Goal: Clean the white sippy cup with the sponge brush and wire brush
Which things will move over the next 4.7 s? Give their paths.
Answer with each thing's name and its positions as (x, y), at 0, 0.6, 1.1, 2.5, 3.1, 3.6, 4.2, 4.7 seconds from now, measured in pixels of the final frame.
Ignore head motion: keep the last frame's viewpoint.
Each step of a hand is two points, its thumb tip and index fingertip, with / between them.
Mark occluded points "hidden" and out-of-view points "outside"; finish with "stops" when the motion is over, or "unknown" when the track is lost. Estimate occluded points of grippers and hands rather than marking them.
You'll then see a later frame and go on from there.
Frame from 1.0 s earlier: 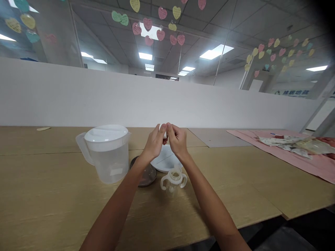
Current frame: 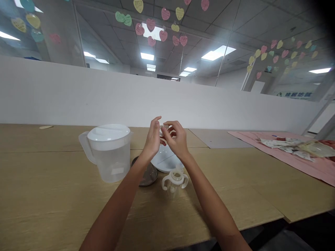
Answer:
white screw collar ring: (162, 132) (169, 138) (171, 140) (175, 174) (172, 174) stops
left hand: (158, 121)/(162, 118) (166, 125)/(168, 136) (169, 140)/(171, 137) (178, 187)/(170, 170) (177, 184)/(172, 166) (176, 186)/(169, 171) (149, 160)/(145, 152) (146, 168)/(146, 160)
right hand: (165, 128)/(165, 127) (174, 125)/(177, 139) (176, 130)/(184, 143) (181, 175)/(180, 158) (179, 180)/(178, 166) (174, 175)/(171, 160) (169, 176)/(171, 166) (169, 178)/(172, 162)

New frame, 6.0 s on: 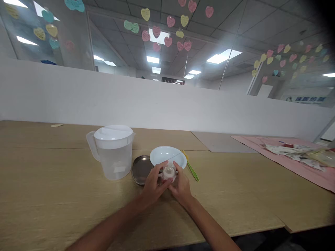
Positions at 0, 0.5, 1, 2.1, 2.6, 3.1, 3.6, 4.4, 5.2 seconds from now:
white screw collar ring: (169, 174) (169, 174) (169, 175) (169, 174) (168, 174) (171, 178) (171, 177) (182, 159) (190, 156)
clear silicone nipple: (169, 170) (169, 169) (170, 170) (169, 169) (169, 167) (172, 173) (171, 170) (184, 157) (194, 157)
clear plastic cup cap: (169, 168) (169, 168) (171, 166) (169, 167) (168, 165) (172, 171) (172, 168) hidden (164, 159)
left hand: (170, 179)/(166, 163) (171, 183)/(165, 161) (173, 184)/(170, 167) (173, 184)/(168, 166) (171, 184)/(167, 167) (175, 189)/(169, 166) (173, 187)/(167, 165) (172, 184)/(166, 164) (171, 184)/(167, 166)
right hand: (167, 181)/(174, 163) (174, 176)/(179, 160) (171, 172)/(174, 160) (179, 163)/(173, 164) (170, 176)/(169, 168) (176, 175)/(171, 161) (169, 179)/(168, 166) (183, 164)/(182, 154) (189, 157)/(194, 153)

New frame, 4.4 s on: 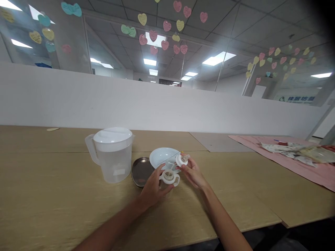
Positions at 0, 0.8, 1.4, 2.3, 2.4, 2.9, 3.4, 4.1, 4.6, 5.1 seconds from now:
white screw collar ring: (182, 160) (189, 157) (178, 164) (182, 164) (183, 165) (184, 160) (180, 165) hidden hidden hidden
clear silicone nipple: (184, 158) (193, 158) (180, 162) (174, 158) (173, 157) (169, 154) hidden hidden hidden hidden
clear pitcher with white lid: (114, 155) (114, 155) (114, 155) (114, 155) (114, 155) (114, 155) (114, 155) (114, 155) (117, 150) (120, 146)
left hand: (172, 185)/(165, 165) (171, 186)/(166, 167) (171, 185)/(166, 167) (186, 165)/(187, 162) (185, 162)/(187, 164) (171, 154)/(172, 154) (165, 150)/(168, 142) unknown
right hand: (182, 165)/(181, 155) (188, 158)/(192, 154) (177, 165)/(177, 162) (180, 168)/(183, 158) (179, 168)/(183, 158) (181, 165)/(185, 156) (174, 166)/(177, 163) (176, 165)/(176, 162) (176, 166)/(176, 162) (177, 166)/(178, 160)

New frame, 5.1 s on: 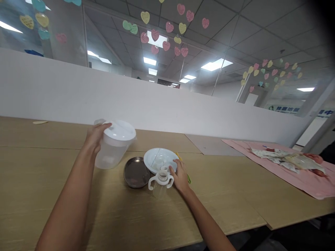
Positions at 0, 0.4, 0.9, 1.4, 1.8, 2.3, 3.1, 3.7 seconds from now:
clear pitcher with white lid: (114, 144) (128, 132) (133, 132) (132, 132) (131, 132) (130, 132) (132, 140) (133, 148)
left hand: (113, 125)/(110, 126) (141, 126)/(136, 116) (154, 133)/(148, 119) (153, 133)/(147, 119) unknown

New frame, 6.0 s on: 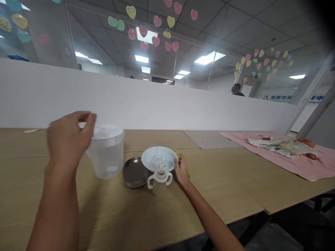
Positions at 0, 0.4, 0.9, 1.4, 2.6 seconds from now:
left hand: (107, 118)/(106, 116) (163, 161)/(161, 167) (164, 165)/(156, 168) (163, 147)/(160, 150) (158, 141)/(159, 148)
right hand: (176, 159)/(179, 153) (181, 160)/(183, 161) (183, 168)/(182, 168) unknown

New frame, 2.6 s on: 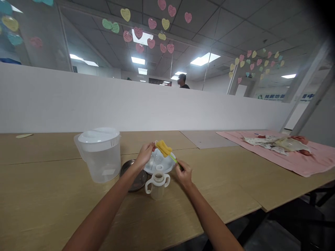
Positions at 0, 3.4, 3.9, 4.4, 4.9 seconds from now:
clear plastic cup cap: (155, 161) hidden (157, 158) (161, 147) (161, 149)
left hand: (155, 143)/(156, 150) (159, 165)/(156, 169) (159, 161)/(160, 157) (161, 152)/(161, 143) (161, 153)/(163, 144)
right hand: (177, 165)/(174, 161) (187, 155)/(184, 161) (187, 154)/(185, 160) (184, 155)/(185, 160) (186, 153)/(184, 157)

